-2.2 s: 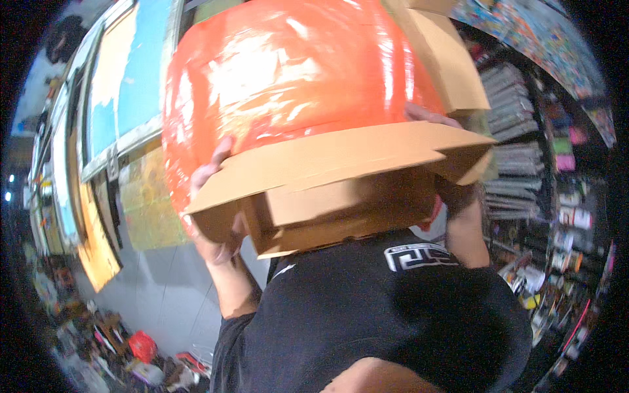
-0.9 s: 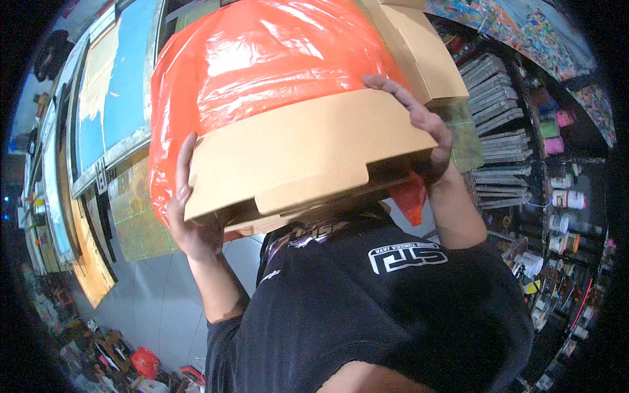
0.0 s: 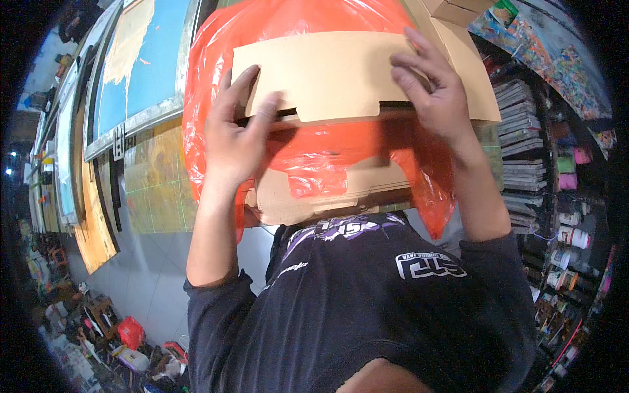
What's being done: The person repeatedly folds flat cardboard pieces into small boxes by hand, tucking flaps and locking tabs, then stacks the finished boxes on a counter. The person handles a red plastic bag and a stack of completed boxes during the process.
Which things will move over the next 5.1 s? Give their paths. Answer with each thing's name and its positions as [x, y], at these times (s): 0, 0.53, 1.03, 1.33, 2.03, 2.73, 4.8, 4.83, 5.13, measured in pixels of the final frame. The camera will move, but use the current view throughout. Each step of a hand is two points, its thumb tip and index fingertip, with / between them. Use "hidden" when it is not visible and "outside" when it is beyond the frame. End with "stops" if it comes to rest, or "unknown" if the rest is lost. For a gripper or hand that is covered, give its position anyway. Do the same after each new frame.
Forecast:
brown cardboard box: [324, 79] [320, 78] [323, 80] [322, 81] [324, 86] [325, 88] [355, 110] [361, 114] [390, 126]
left hand: [272, 102]/[253, 71] [306, 120]/[252, 71] [311, 121]/[260, 72] [311, 120]/[262, 78] [317, 135]/[298, 98] [312, 133]/[298, 102] [228, 151]/[223, 116] [235, 153]/[230, 116] [298, 130]/[294, 95]
right hand: [389, 80]/[392, 52] [368, 113]/[377, 61] [366, 117]/[377, 68] [367, 112]/[378, 70] [374, 124]/[363, 94] [386, 123]/[366, 96] [424, 174]/[481, 69] [430, 177]/[485, 73] [458, 193]/[492, 115]

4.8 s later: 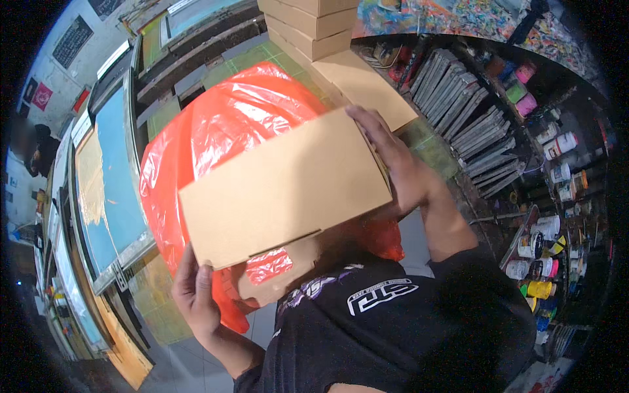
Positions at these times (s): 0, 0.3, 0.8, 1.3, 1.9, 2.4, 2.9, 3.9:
brown cardboard box: [285, 189] [313, 185] [305, 176] [384, 83] [372, 77] stops
left hand: [203, 263]/[189, 236] [237, 231]/[224, 204] [221, 217]/[222, 197] [229, 226]/[217, 209] [242, 227]/[225, 209] [257, 225]/[232, 205] [261, 226]/[233, 207] [298, 276]/[274, 260]
right hand: [355, 217]/[353, 101] [400, 209]/[388, 128] [381, 214]/[378, 145] [407, 140]/[441, 104] [392, 131]/[430, 88] [326, 20]/outside [316, 24]/outside [356, 218]/[338, 189]

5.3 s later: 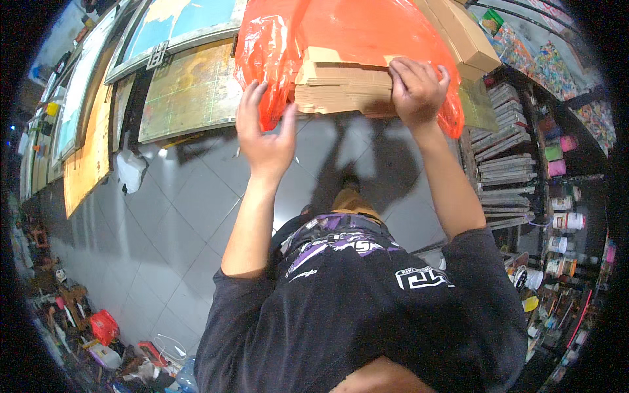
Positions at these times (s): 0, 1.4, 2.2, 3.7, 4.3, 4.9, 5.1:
die-cut cardboard box blank: hidden [360, 64] [346, 52] [465, 30] hidden [322, 29] [323, 28]
left hand: [289, 103]/[265, 81] [242, 68]/[244, 66] [243, 71]/[244, 70] [252, 79]/[255, 77] [222, 89]/[221, 87] [243, 71]/[232, 64] [238, 73]/[229, 70]
right hand: [397, 71]/[394, 62] [387, 86]/[382, 74] [387, 72]/[383, 56] [594, 122]/[594, 104] unknown

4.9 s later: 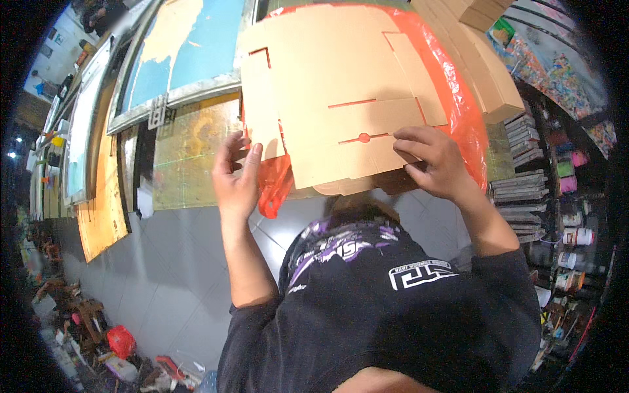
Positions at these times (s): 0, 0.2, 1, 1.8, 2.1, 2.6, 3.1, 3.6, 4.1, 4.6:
die-cut cardboard box blank: [339, 93] [340, 89] [344, 88] [351, 89] [353, 86] [355, 84] [360, 81] [363, 81] [363, 78] [366, 73]
left hand: [256, 147]/[242, 134] [250, 148]/[239, 140] [289, 128]/[271, 100] [271, 149]/[267, 117] [300, 117]/[289, 89] [301, 101]/[281, 96] [302, 102]/[287, 94] [292, 106]/[277, 72] [297, 107]/[282, 72] [304, 108]/[289, 99]
right hand: [408, 163]/[401, 146] [405, 167]/[399, 147] [402, 173]/[396, 145] [412, 167]/[403, 144] [411, 167]/[405, 143] [408, 172]/[404, 146] [418, 160]/[416, 131] [448, 113]/[451, 95] [448, 100]/[452, 80] [449, 93]/[442, 79]

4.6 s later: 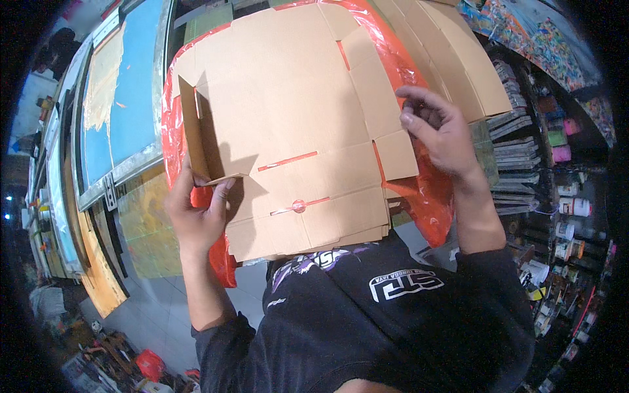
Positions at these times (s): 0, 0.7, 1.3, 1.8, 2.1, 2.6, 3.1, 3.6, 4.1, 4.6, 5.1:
die-cut cardboard box blank: [283, 123] [276, 128] [285, 137] [288, 142] [286, 150] stops
left hand: [226, 182]/[206, 179] [235, 181]/[213, 180] [228, 180]/[203, 160] [236, 181]/[221, 180] [217, 216]/[221, 162] [223, 248]/[215, 157] [241, 260]/[192, 175] [209, 201]/[197, 187] [221, 191]/[212, 185] [224, 253]/[211, 179] [212, 226]/[197, 197]
right hand: [404, 118]/[394, 96] [367, 154]/[374, 132] [355, 145]/[373, 135] unknown

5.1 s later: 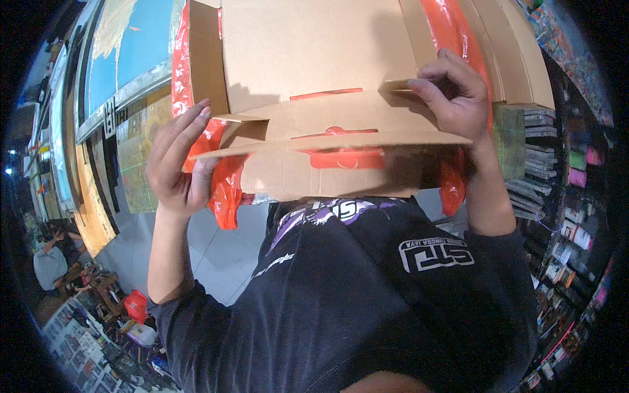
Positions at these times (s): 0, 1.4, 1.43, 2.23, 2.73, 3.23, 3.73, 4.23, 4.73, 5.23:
die-cut cardboard box blank: [322, 69] [333, 82] [333, 80] [336, 78] [329, 58] [332, 70] [332, 111] [334, 116] [328, 87] [326, 74]
left hand: [218, 150]/[206, 114] [262, 151]/[196, 115] [265, 149]/[201, 111] [257, 152]/[224, 137] [274, 126]/[226, 84] [292, 139]/[276, 98] [308, 183]/[309, 150] [310, 192]/[313, 161] [168, 154]/[193, 101] [175, 92]/[175, 75]
right hand: [411, 83]/[418, 78] [448, 133]/[488, 69] [452, 135]/[485, 68] [436, 118]/[464, 76] [424, 100]/[465, 47] [424, 123]/[404, 78] [423, 155]/[395, 133] [420, 160]/[398, 142] [450, 107]/[475, 55] [475, 53]/[474, 29]

